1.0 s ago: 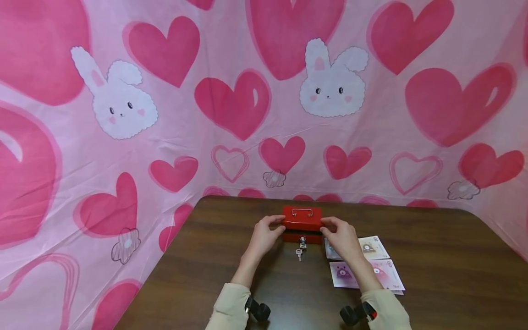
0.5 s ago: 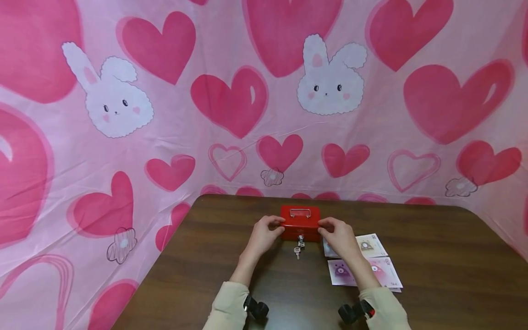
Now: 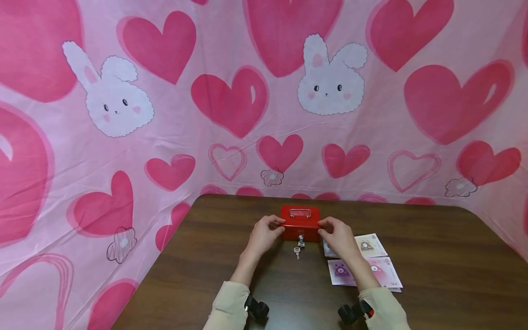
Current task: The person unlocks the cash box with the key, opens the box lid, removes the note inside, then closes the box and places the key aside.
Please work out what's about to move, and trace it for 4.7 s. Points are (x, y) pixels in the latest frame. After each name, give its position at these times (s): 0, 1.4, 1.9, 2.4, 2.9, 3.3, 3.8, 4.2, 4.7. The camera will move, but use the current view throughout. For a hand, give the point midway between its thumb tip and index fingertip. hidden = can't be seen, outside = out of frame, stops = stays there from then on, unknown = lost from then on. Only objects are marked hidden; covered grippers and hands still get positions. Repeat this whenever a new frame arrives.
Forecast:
right hand: (320, 229) (302, 250) stops

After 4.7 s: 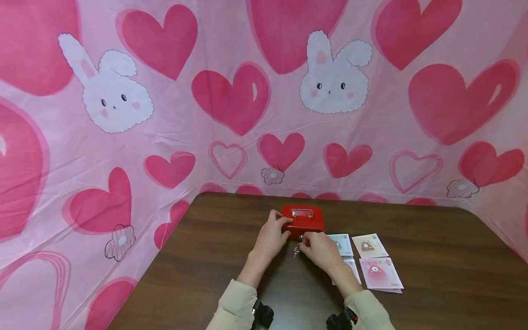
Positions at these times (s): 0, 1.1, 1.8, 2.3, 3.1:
small silver keys on a ring: (298, 248) (298, 247) (296, 250) (294, 255) (301, 277)
right hand: (302, 250) (302, 243) (298, 246) (297, 254) (298, 277)

